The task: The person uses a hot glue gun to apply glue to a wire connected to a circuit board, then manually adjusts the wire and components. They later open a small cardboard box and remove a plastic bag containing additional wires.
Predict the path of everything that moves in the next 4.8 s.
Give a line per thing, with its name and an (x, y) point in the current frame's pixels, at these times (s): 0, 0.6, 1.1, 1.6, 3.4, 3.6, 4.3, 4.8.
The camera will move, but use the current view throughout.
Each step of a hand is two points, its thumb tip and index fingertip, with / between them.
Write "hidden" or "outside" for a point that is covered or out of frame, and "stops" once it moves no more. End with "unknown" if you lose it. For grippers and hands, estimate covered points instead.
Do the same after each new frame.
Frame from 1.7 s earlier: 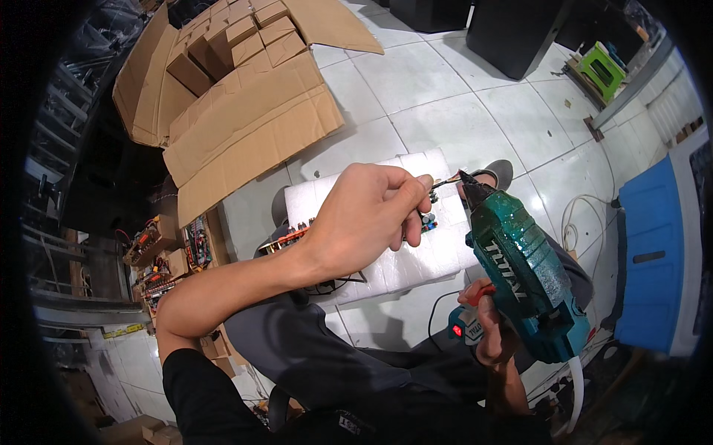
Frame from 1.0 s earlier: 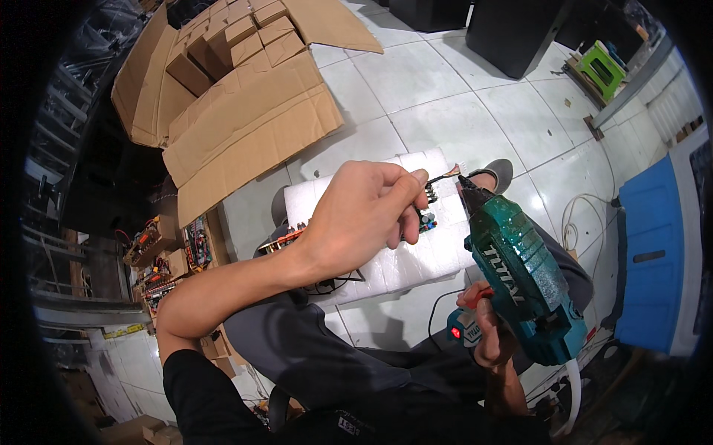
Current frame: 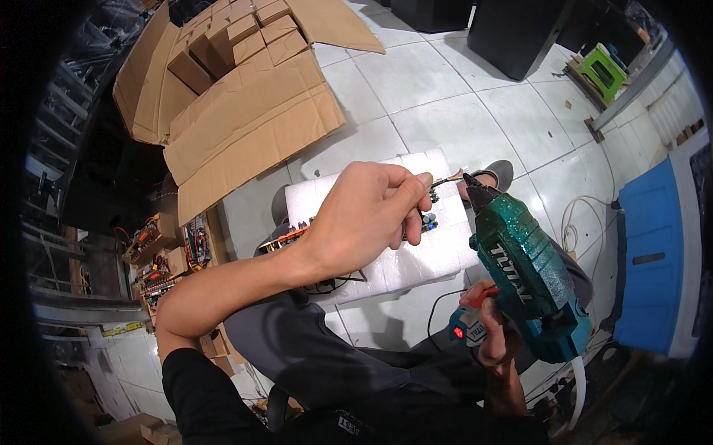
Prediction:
teal hot glue gun: (522, 270) (523, 271) (520, 273) (522, 273) (517, 281) (510, 278) (507, 277) (516, 270)

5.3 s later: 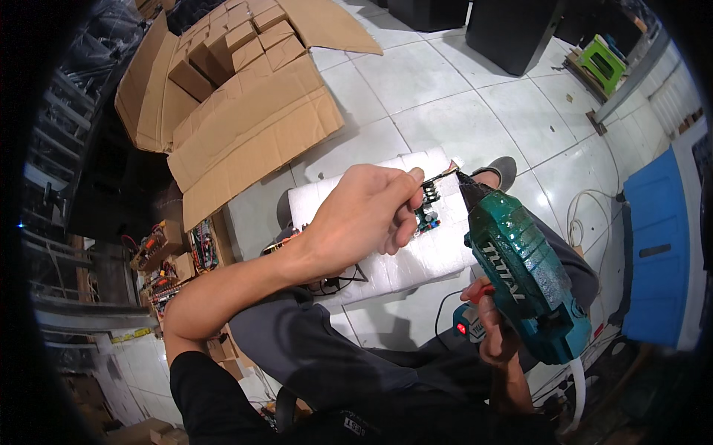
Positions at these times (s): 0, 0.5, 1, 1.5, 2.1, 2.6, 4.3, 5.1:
teal hot glue gun: (518, 269) (519, 267) (523, 268) (523, 268) (534, 266) (538, 265) (520, 271) (519, 268)
right hand: (485, 302)/(474, 290) (484, 302)/(476, 292) (485, 305)/(477, 293) (484, 307)/(479, 293) (492, 302)/(483, 290) (496, 304)/(488, 285) (481, 310)/(471, 295) (486, 307)/(474, 290)

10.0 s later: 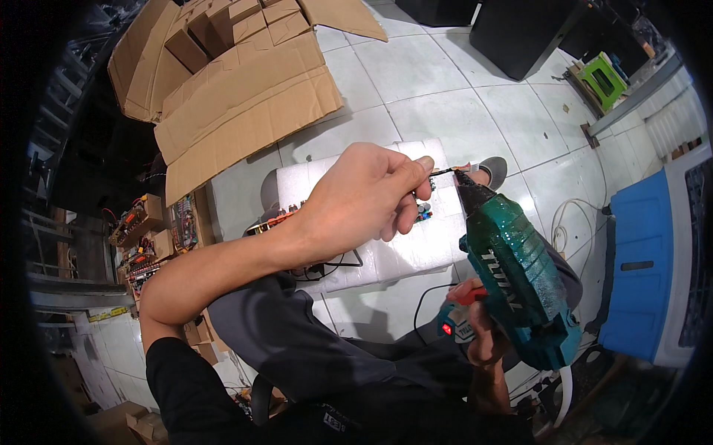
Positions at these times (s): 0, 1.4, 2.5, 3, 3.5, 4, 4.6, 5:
teal hot glue gun: (510, 276) (509, 274) (507, 275) (509, 275) (508, 275) (513, 274) (523, 273) (537, 267)
black wire with white connector: hidden (437, 168) (435, 170) (436, 171) (436, 171) (435, 172) (437, 167) (419, 156)
right hand: (474, 307)/(463, 291) (471, 308)/(463, 290) (470, 311)/(460, 293) (471, 307)/(462, 289) (472, 304)/(460, 292) (478, 304)/(466, 290) (482, 305)/(469, 287) (519, 315)/(497, 269)

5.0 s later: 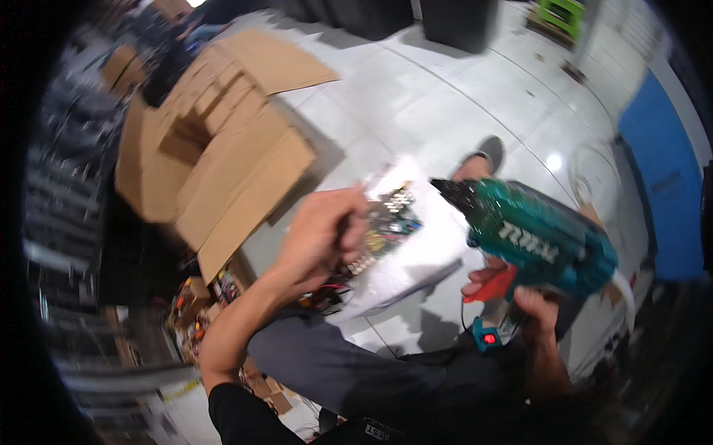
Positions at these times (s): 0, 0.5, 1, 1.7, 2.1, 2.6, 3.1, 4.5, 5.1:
teal hot glue gun: (524, 237) (689, 259) (614, 249) (610, 249) (610, 249) hidden hidden hidden hidden
black wire with white connector: (367, 187) (292, 165) (251, 175) (254, 178) (295, 163) (317, 162) (328, 174) (318, 170) (308, 169)
left hand: (350, 186)/(347, 218) (282, 171)/(294, 182) (239, 179)/(252, 186) (242, 184)/(254, 193) (270, 181)/(292, 188) (316, 177)/(336, 182) (330, 194)/(342, 199) (316, 191)/(333, 195) (308, 186)/(326, 195)
right hand: (517, 293)/(489, 253) (685, 264)/(672, 248) (615, 246)/(605, 248) (606, 254)/(611, 269) (622, 204)/(625, 212) (413, 90)/(419, 102) (393, 118)/(393, 132) (388, 158)/(394, 167) (383, 157)/(392, 165)

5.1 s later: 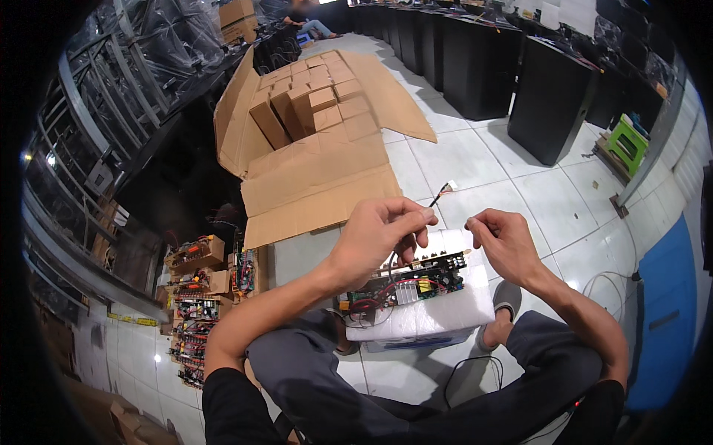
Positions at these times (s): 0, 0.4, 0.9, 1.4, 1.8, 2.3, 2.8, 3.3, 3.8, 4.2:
black wire with white connector: (432, 204) (434, 205) (442, 217) (450, 226) (452, 227) (452, 228) (454, 229) (446, 216) stops
left hand: (428, 216)/(433, 229) (430, 215)/(433, 229) (435, 227)/(439, 239) (443, 238)/(445, 250) (444, 239)/(445, 251) (442, 239)/(445, 250) (443, 240)/(444, 254) (437, 232)/(439, 243) stops
right hand: (473, 223)/(471, 232) (472, 223)/(470, 232) (481, 208)/(474, 214) (480, 209)/(474, 218) (481, 210)/(477, 221) (482, 210)/(478, 221) (489, 202)/(480, 213) (477, 213)/(471, 226) (470, 220)/(468, 232) (467, 226)/(465, 234)

